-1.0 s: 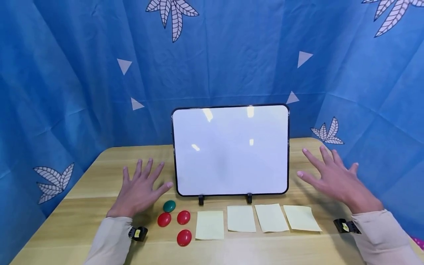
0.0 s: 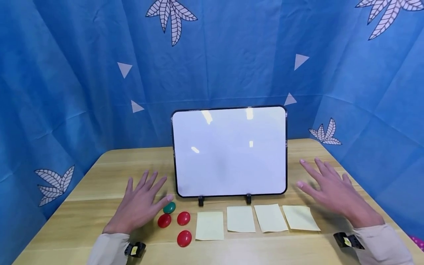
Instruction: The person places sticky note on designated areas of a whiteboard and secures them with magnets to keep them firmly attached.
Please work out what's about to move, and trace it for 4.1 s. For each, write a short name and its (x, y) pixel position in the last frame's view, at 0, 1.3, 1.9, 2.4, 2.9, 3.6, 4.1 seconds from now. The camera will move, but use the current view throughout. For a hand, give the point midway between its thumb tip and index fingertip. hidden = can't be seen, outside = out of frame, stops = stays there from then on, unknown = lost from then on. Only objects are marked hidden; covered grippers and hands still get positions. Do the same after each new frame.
left hand: (165, 187) (171, 199) (174, 203) (175, 206) (181, 214) (190, 226) (189, 227)
right hand: (299, 172) (299, 178) (295, 195) (297, 204) (299, 209) stops

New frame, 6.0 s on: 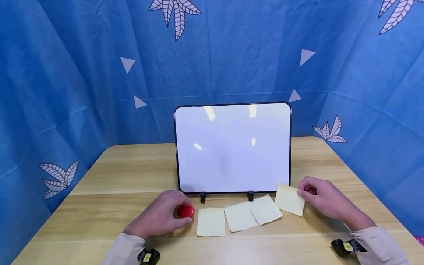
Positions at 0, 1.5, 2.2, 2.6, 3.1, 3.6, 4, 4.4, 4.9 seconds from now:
pale yellow sticky note: (290, 199) (290, 200) (289, 193) (286, 188) (282, 183) (278, 179) (276, 174) (275, 171) (276, 164)
round red magnet: (187, 212) (187, 204) (196, 192) (196, 187) (198, 183) (201, 180) (201, 179) (203, 178) (203, 175)
left hand: (189, 216) (189, 208) (196, 196) (197, 191) (200, 187) (202, 185) (202, 183) (204, 183) (205, 180)
right hand: (297, 193) (293, 188) (290, 179) (286, 175) (284, 171) (280, 166) (279, 162) (277, 159) (278, 152)

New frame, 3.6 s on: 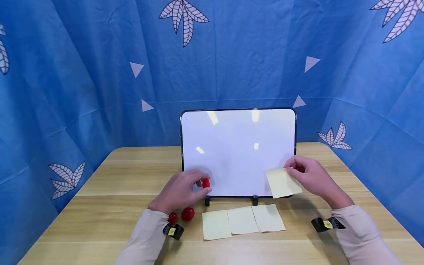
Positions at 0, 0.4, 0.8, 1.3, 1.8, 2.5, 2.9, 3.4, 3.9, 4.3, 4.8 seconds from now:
pale yellow sticky note: (284, 183) (281, 178) (280, 175) (281, 168) (280, 162) (279, 153) stops
round red magnet: (206, 183) (207, 181) (208, 181) (209, 178) (211, 177) (219, 179) (230, 184) (235, 181) (239, 171) (240, 165) (244, 161)
left hand: (207, 187) (208, 186) (209, 186) (211, 183) (213, 182) (220, 182) (231, 186) (237, 185) (242, 173) (242, 168) (245, 163)
right hand: (285, 170) (284, 166) (282, 163) (283, 156) (284, 149) (287, 141) (288, 144) (286, 141) (285, 141) stops

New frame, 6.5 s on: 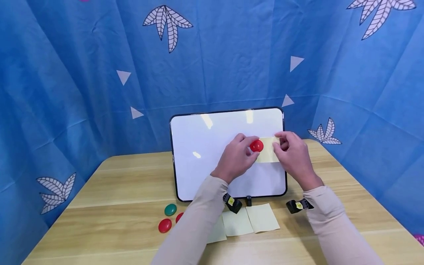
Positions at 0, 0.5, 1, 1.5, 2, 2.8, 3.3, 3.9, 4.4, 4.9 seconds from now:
round red magnet: (256, 146) (261, 142) (264, 139) stops
left hand: (257, 149) (262, 143) (264, 138) (266, 141) (265, 138) (262, 145) (261, 155) (251, 173) (240, 186) (229, 193)
right hand: (273, 140) (273, 140) (272, 139) (272, 139) (272, 139) (275, 139) (278, 137) (272, 141) (261, 150) (258, 168)

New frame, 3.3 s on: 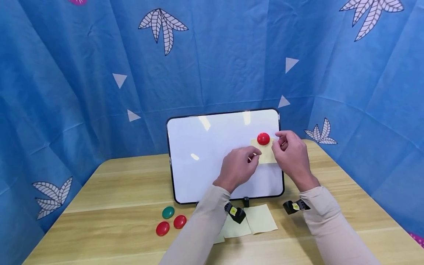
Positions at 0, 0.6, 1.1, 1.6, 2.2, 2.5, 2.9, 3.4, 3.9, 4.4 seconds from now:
left hand: (258, 157) (248, 174) (238, 188) (226, 194) (217, 202) (210, 204) (201, 203) (191, 210) (183, 214) (181, 219)
right hand: (274, 138) (268, 142) (258, 151) (255, 169) (254, 185) (253, 192) (256, 197) (260, 208) (266, 210) (266, 212)

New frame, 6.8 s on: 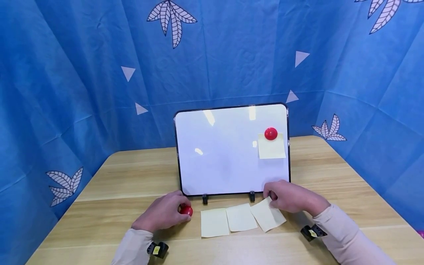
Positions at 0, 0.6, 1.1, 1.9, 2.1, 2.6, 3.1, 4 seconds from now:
pale yellow sticky note: (268, 214) (267, 213) (266, 212) (264, 210) (264, 208) (264, 201) (262, 196) (259, 190)
round red magnet: (187, 211) (189, 209) (190, 205) (190, 204) (189, 203) (190, 202) (190, 202) (193, 193)
left hand: (188, 215) (191, 213) (191, 210) (190, 208) (191, 208) (191, 207) (189, 207) (193, 199)
right hand: (266, 202) (265, 200) (264, 199) (262, 194) (262, 192) (263, 187) (263, 183) (261, 178)

